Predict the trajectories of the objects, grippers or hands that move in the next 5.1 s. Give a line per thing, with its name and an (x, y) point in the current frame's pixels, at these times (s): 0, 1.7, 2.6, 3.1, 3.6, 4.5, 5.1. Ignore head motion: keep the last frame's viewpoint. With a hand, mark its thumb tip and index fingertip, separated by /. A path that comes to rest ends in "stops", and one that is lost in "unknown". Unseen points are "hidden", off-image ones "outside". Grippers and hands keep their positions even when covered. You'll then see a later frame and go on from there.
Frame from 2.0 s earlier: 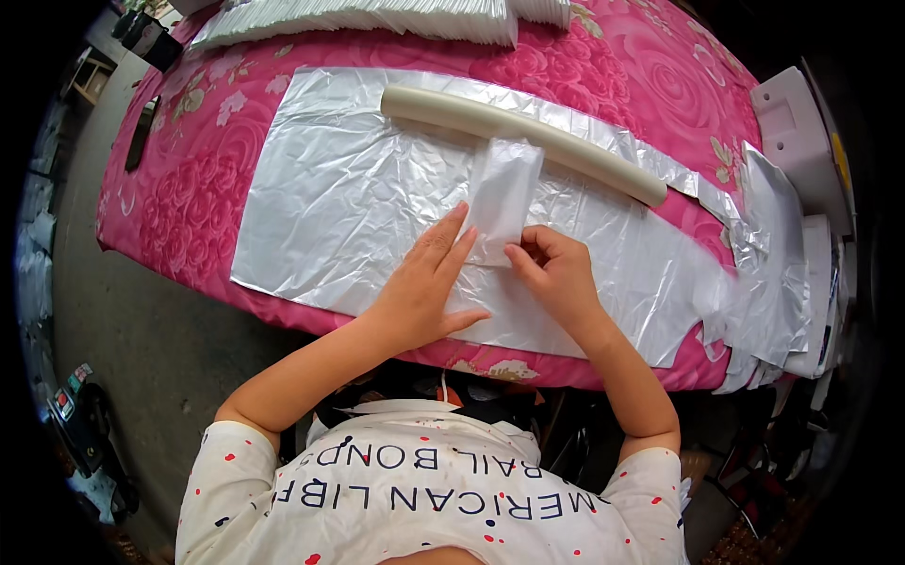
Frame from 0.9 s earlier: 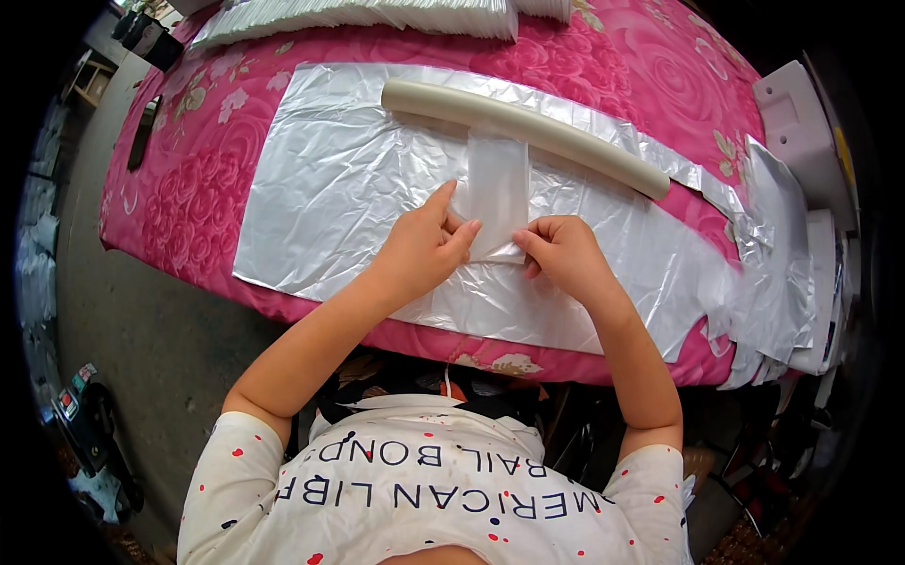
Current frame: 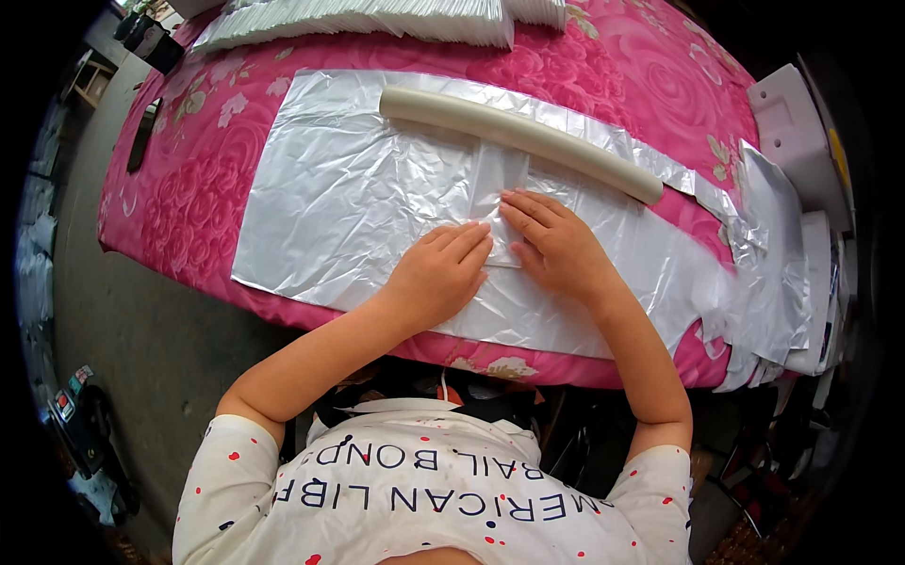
beige plastic pipe: (523, 134) (523, 134) (523, 134) (523, 134) (523, 134) (542, 240) (578, 260)
translucent white plastic bag: (498, 206) (501, 233) (483, 229) (376, 365) (575, 63) stops
translucent white plastic bag: (417, 209) (417, 209) (417, 209) (417, 209) (417, 209) (417, 209) (514, 214)
left hand: (480, 273)/(491, 241) (501, 269)/(494, 198) (407, 353)/(423, 343) (371, 368)/(376, 360) (393, 348)/(403, 311) (538, 307)/(556, 237) (569, 329)/(594, 269)
right hand: (522, 244)/(508, 211) (505, 232)/(513, 253) (435, 242)/(446, 189) (386, 360)/(377, 337) (586, 72)/(587, 73) (568, 319)/(575, 278) (723, 315)/(738, 306)

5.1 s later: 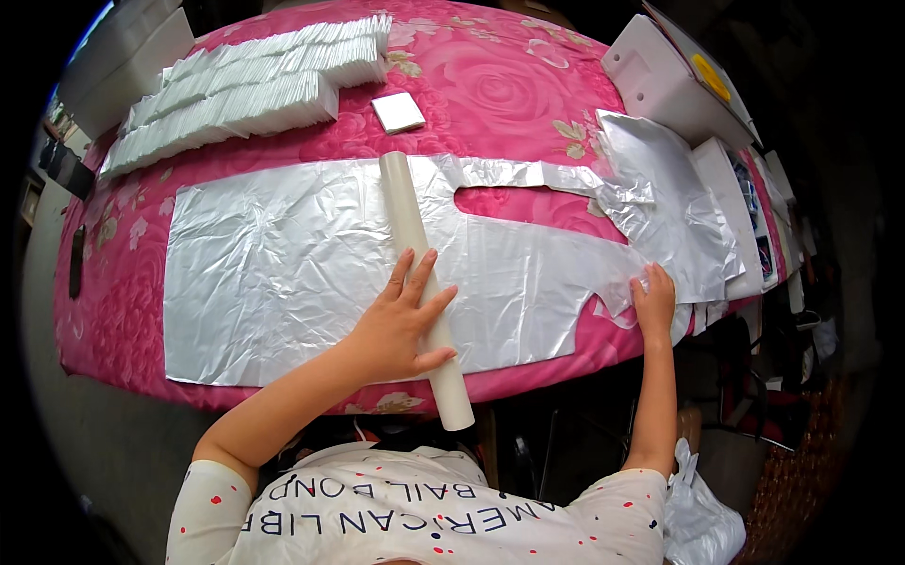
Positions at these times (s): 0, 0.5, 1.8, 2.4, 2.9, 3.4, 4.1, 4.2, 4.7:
beige plastic pipe: (423, 290) (428, 292) (431, 299) stops
translucent white plastic bag: (375, 266) (377, 266) (348, 275) (343, 270) (355, 267) (351, 264) (332, 258) (341, 256) (323, 261)
left hand: (447, 352)/(452, 292) (465, 346)/(468, 292) (229, 275)/(233, 261) (419, 314)/(422, 267) (422, 321)/(418, 268) (417, 325)/(416, 272) (428, 320)/(426, 270) (430, 319)/(430, 269) (385, 175)/(404, 170)
right hand: (634, 281)/(647, 266) (585, 281)/(592, 276) (433, 412)/(452, 407) (437, 418)/(451, 413) (450, 211)/(435, 225) (623, 156)/(610, 139) (209, 253)/(214, 233) (204, 278)/(211, 245) (447, 304)/(448, 258)

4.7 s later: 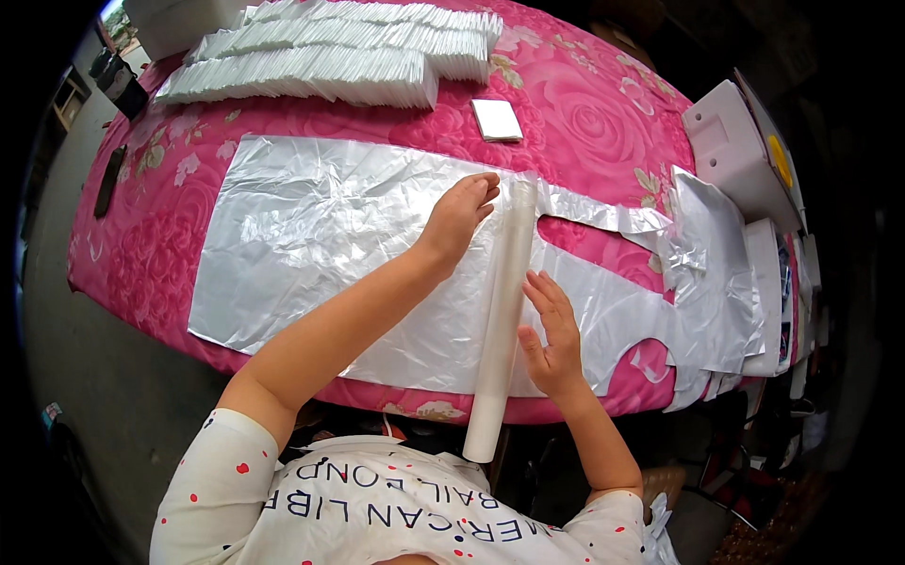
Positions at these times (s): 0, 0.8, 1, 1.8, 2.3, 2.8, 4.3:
beige plastic pipe: (505, 318) (295, 281) (259, 272) (287, 276) (350, 353) (343, 359) (404, 398)
translucent white plastic bag: (389, 251) (299, 262) (264, 253) (296, 255) (363, 330) (356, 338) (449, 280)
left hand: (479, 183)/(493, 181) (177, 272)/(202, 250) (185, 341)/(201, 315) (251, 397)/(308, 361) (294, 410)/(335, 415) (280, 411)/(332, 431) (290, 397)/(316, 366)
right hand: (514, 327)/(523, 283) (303, 389)/(273, 338) (283, 303)/(264, 257) (276, 212)/(301, 190) (464, 194)/(462, 193) (420, 250)/(430, 255) (529, 197)/(524, 202)

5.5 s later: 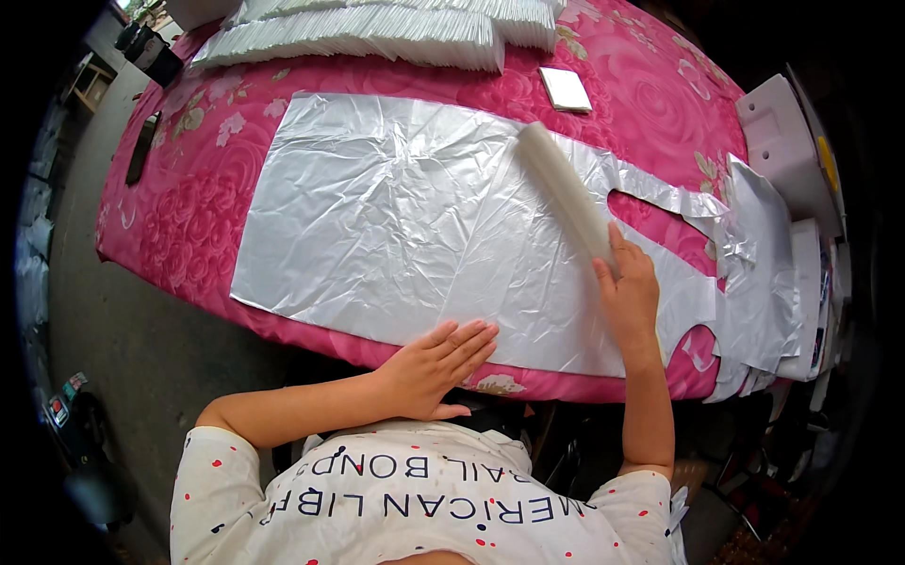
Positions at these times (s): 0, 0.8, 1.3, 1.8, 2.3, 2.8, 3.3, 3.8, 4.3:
beige plastic pipe: (587, 219) (524, 166) stops
translucent white plastic bag: (495, 268) (497, 279) (474, 347) (485, 318) (506, 244) (499, 246) (495, 284) (486, 273) (486, 257)
left hand: (472, 411)/(491, 344) (454, 399)/(494, 365) (440, 376)/(474, 356) (460, 325)/(477, 269) (494, 332)/(494, 262) (478, 307)/(486, 265) (464, 336)/(482, 309) (459, 311)/(459, 240) (464, 270)/(441, 199)
right hand: (598, 267)/(611, 228) (538, 189)/(529, 150) (502, 340)/(477, 314) (511, 301)/(507, 289) (511, 269)/(513, 276) (505, 286)/(502, 241) (518, 291)/(502, 272) (511, 292)/(507, 288) (505, 265)/(513, 280)

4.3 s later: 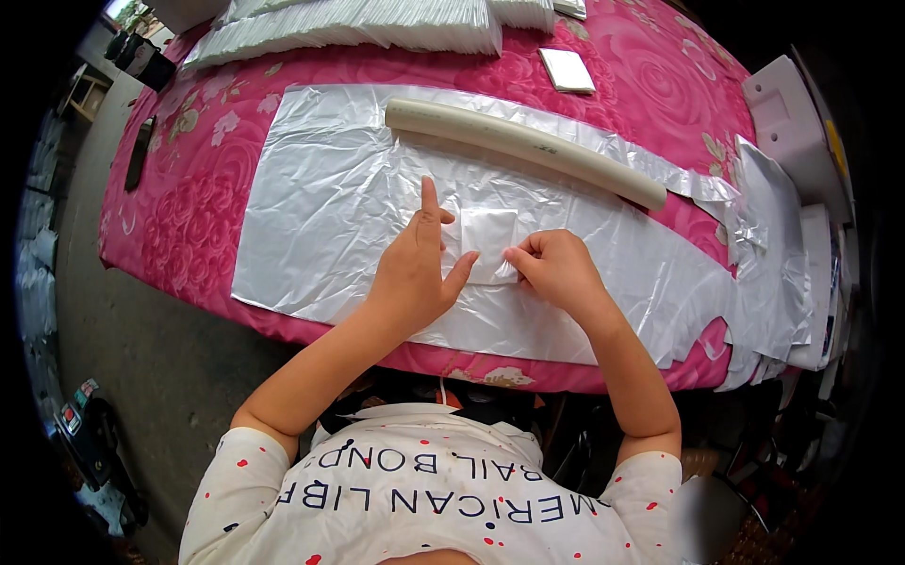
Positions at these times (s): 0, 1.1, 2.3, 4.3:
beige plastic pipe: (530, 145) (530, 145) (530, 145) (578, 276)
translucent white plastic bag: (489, 246) (497, 249) (465, 187) (567, 68)
left hand: (467, 260)/(439, 187) (509, 300)/(486, 214) (384, 369)/(407, 368) (572, 332)/(597, 266)
right hand: (509, 254)/(519, 268) (520, 282)/(532, 252) (491, 181)/(494, 178) (700, 305)/(720, 282)

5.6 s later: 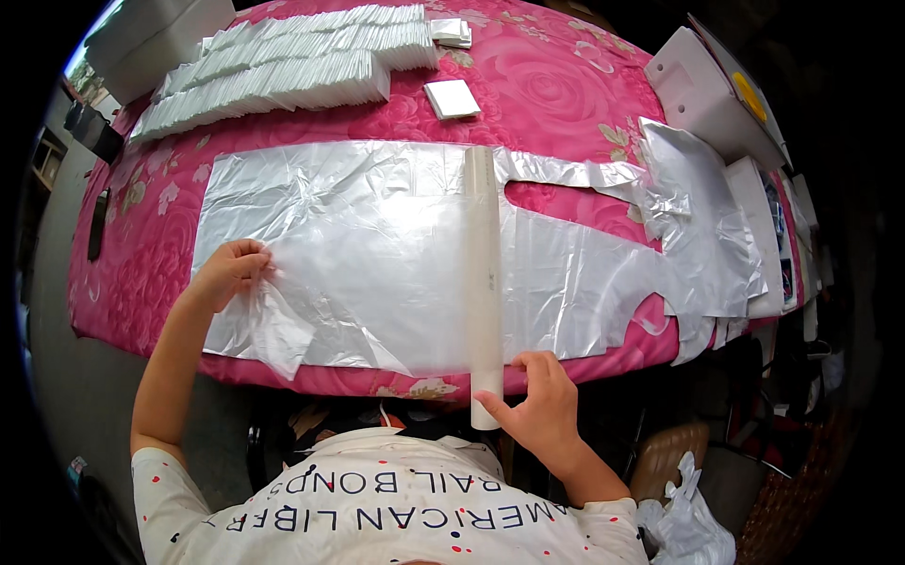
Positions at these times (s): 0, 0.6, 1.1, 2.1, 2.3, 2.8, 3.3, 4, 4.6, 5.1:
beige plastic pipe: (484, 285) (489, 288) (488, 286) (488, 286) (488, 286) (488, 291) (481, 288) (268, 276) (240, 271) (302, 248)
translucent white plastic bag: (389, 268) (382, 251) (395, 252) (384, 245) (378, 238) (372, 252) (366, 242) (293, 250) (258, 237) (322, 208)
left hand: (269, 257)/(272, 256) (460, 286)/(467, 239) (468, 298)/(470, 249) (471, 298)/(469, 251) (476, 298)/(474, 252) (450, 209)/(454, 179) (441, 152)/(445, 160) (219, 381)/(202, 344) (251, 401)/(247, 346) (299, 338)/(299, 317)
right hand: (477, 395)/(509, 373) (475, 409)/(487, 401) (493, 266)/(501, 292) (428, 104)/(405, 90) (263, 233)/(258, 214) (475, 292)/(473, 254) (494, 320)/(479, 282) (267, 295)/(244, 264) (207, 241)/(231, 214) (252, 241)/(279, 220)

